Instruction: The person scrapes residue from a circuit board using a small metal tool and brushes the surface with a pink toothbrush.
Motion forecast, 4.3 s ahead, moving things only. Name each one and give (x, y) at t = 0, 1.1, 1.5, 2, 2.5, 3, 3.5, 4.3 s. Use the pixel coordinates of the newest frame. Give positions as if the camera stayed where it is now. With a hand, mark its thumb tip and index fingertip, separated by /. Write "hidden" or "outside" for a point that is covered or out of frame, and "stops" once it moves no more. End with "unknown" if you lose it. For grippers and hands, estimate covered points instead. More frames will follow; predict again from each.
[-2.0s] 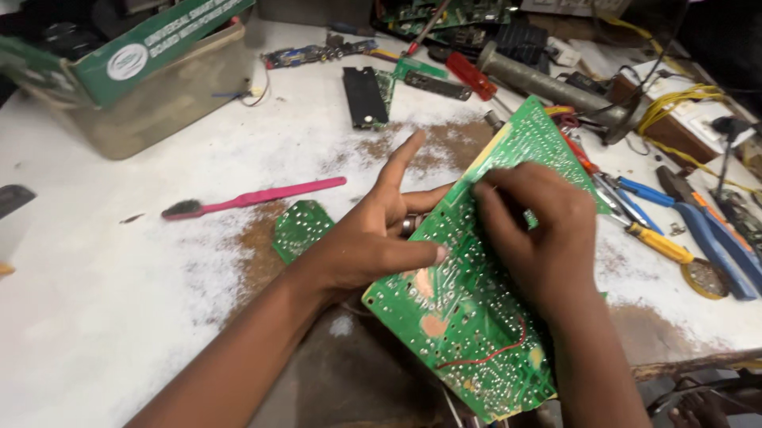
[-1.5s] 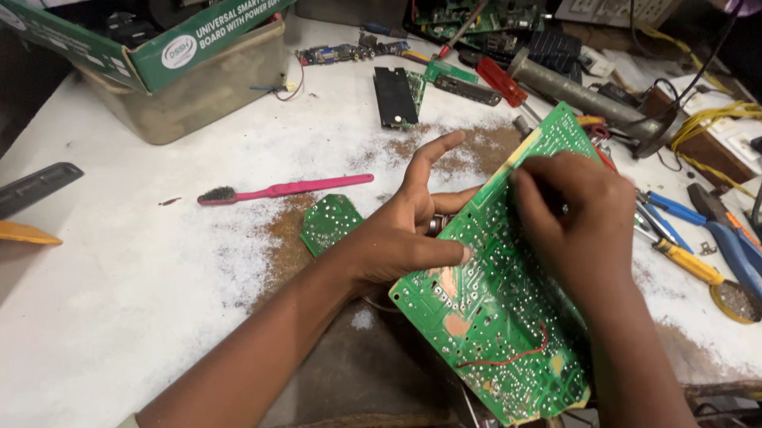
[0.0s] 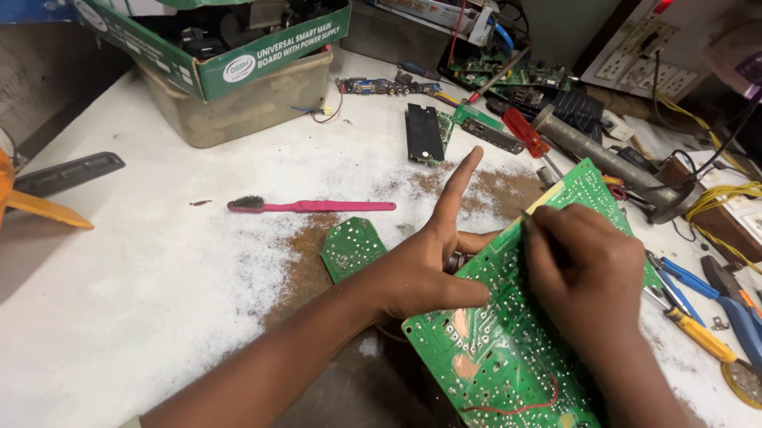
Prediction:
small metal scraping blade: (525, 215) (515, 230) (530, 223) (510, 235) (531, 219) (502, 247) (523, 231) (509, 240)
right hand: (534, 226)/(535, 216) (528, 239)/(533, 232) (535, 234)/(538, 224) (531, 245)/(531, 233) (534, 239)/(532, 228) (519, 261)/(519, 247) (529, 241)/(533, 238) (522, 262)/(523, 246)

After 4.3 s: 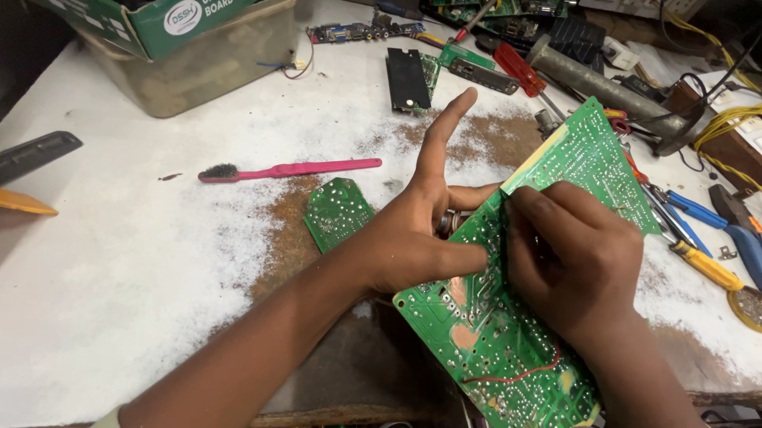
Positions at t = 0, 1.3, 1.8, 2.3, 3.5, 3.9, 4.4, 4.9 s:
large green circuit board: (530, 273) (527, 269) (531, 271) (526, 267) (525, 274) (524, 274) (515, 258) (522, 262)
small metal scraping blade: (504, 194) (508, 197) (504, 192) (510, 184) (519, 178) (503, 196) (513, 184) (513, 191)
left hand: (477, 254)/(465, 94) (480, 252)/(469, 93) (480, 252)/(467, 98) (475, 250)/(462, 97) (484, 257)/(467, 107) (476, 255)/(462, 107) (480, 249)/(452, 113) (478, 242)/(437, 113)
right hand: (519, 216)/(520, 198) (523, 212)/(521, 193) (518, 205)/(515, 191) (525, 212)/(520, 196) (520, 203)/(521, 190) (516, 213)/(517, 196) (522, 207)/(522, 198) (537, 211)/(530, 202)

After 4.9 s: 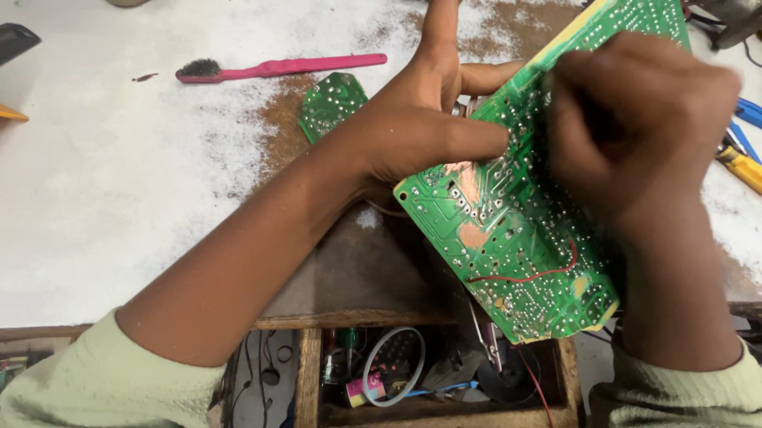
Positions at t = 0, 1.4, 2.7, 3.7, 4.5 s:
large green circuit board: (548, 164) (560, 161) (555, 146) (536, 155) (563, 155)
small metal scraping blade: (547, 74) (550, 47) (538, 43) (532, 51) (519, 65)
left hand: (497, 139)/outside (496, 138)/outside (379, 243)/(360, 158) (404, 253)/(387, 175) (501, 118)/(511, 96)
right hand: (574, 99)/(567, 87) (560, 86)/(558, 61) (550, 57)/(563, 73) (547, 61)/(558, 68) (541, 70)/(543, 62)

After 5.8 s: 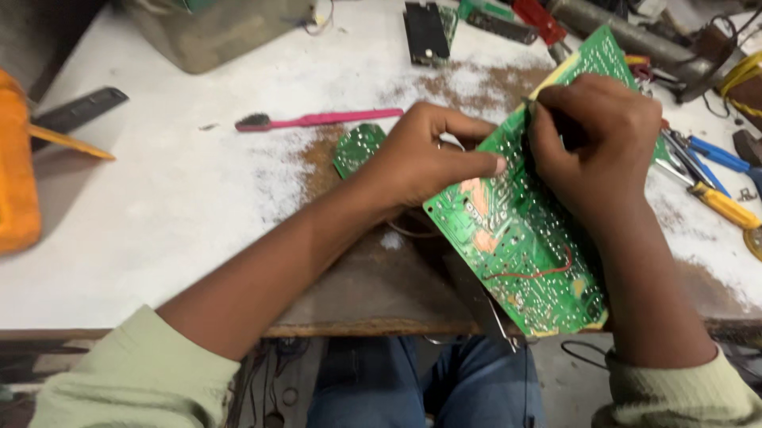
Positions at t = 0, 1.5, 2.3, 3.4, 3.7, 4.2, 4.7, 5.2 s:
small metal scraping blade: (526, 101) (524, 110) (545, 87) (510, 105) (529, 88) (532, 100) (528, 102) (520, 120)
left hand: (498, 166)/(505, 145) (504, 167)/(512, 145) (502, 169)/(510, 149) (501, 163)/(509, 146) (508, 152)/(517, 137) (504, 163)/(514, 142) (504, 161)/(511, 139) (503, 168)/(511, 144)
right hand: (534, 113)/(538, 109) (541, 110)/(548, 111) (545, 106)/(551, 109) (526, 108)/(535, 113) (541, 99)/(544, 91) (569, 108)/(561, 113) (569, 113)/(564, 116) (563, 122)/(560, 129)

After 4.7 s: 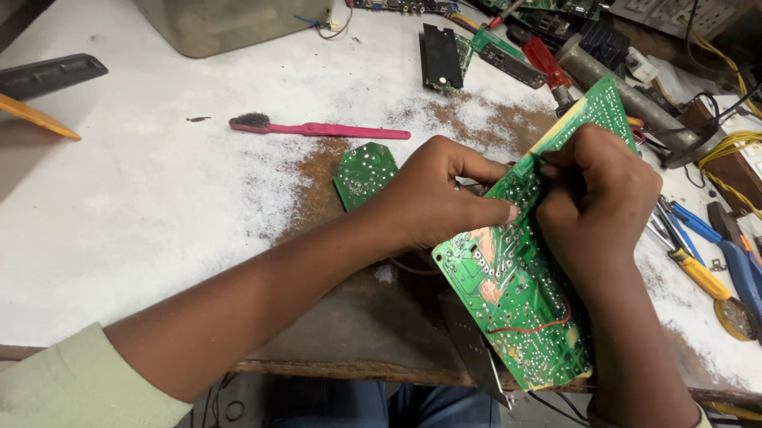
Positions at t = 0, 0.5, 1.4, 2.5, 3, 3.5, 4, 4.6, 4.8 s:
large green circuit board: (548, 235) (545, 239) (536, 214) (531, 174) (507, 179) (491, 148) (500, 154) stops
small metal scraping blade: (536, 159) (526, 175) (621, 171) (595, 247) (486, 132) (450, 159) (444, 158) (438, 173) (442, 151)
left hand: (510, 214)/(516, 192) (508, 220)/(515, 197) (489, 205)/(495, 181) (531, 232)/(501, 204) (463, 86)/(448, 110) (447, 89)/(445, 110) (443, 93)/(442, 115) (439, 91)/(446, 114) (437, 92)/(440, 117)
right hand: (572, 175)/(569, 179) (566, 183)/(564, 190) (627, 190)/(635, 203) (619, 247)/(621, 246) (501, 140)/(502, 134) (488, 178)/(470, 162) (478, 175)/(466, 161) (471, 185)/(459, 173) (476, 177)/(463, 159)

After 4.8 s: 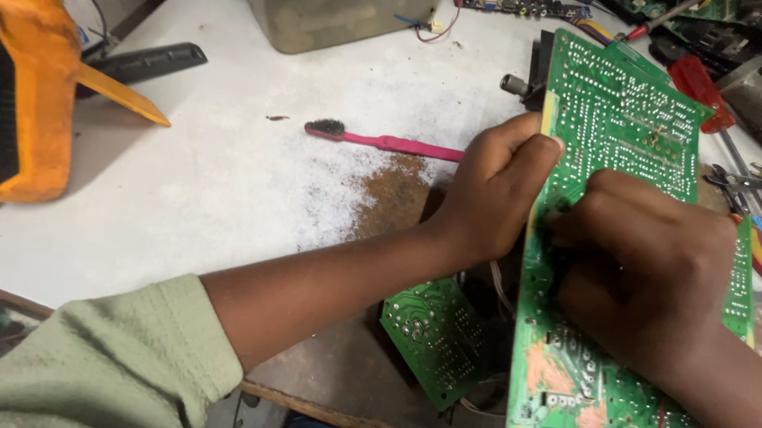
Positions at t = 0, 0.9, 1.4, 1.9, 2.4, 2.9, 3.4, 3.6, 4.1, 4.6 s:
large green circuit board: (624, 243) (622, 240) (627, 246) (626, 253) (623, 248) (619, 248) (623, 251) (623, 252) (635, 259) (626, 255)
small metal scraping blade: (545, 219) (548, 234) (547, 238) (543, 252) (526, 251) (539, 236) (535, 253) (538, 237) (554, 236) (548, 234)
right hand: (586, 262)/(573, 238) (575, 271)/(561, 239) (598, 271)/(578, 247) (572, 293)/(560, 265) (564, 289)/(546, 261) (587, 249)/(572, 242) (582, 285)/(554, 263) (598, 269)/(568, 247) (606, 264)/(593, 257) (599, 261)/(583, 251)

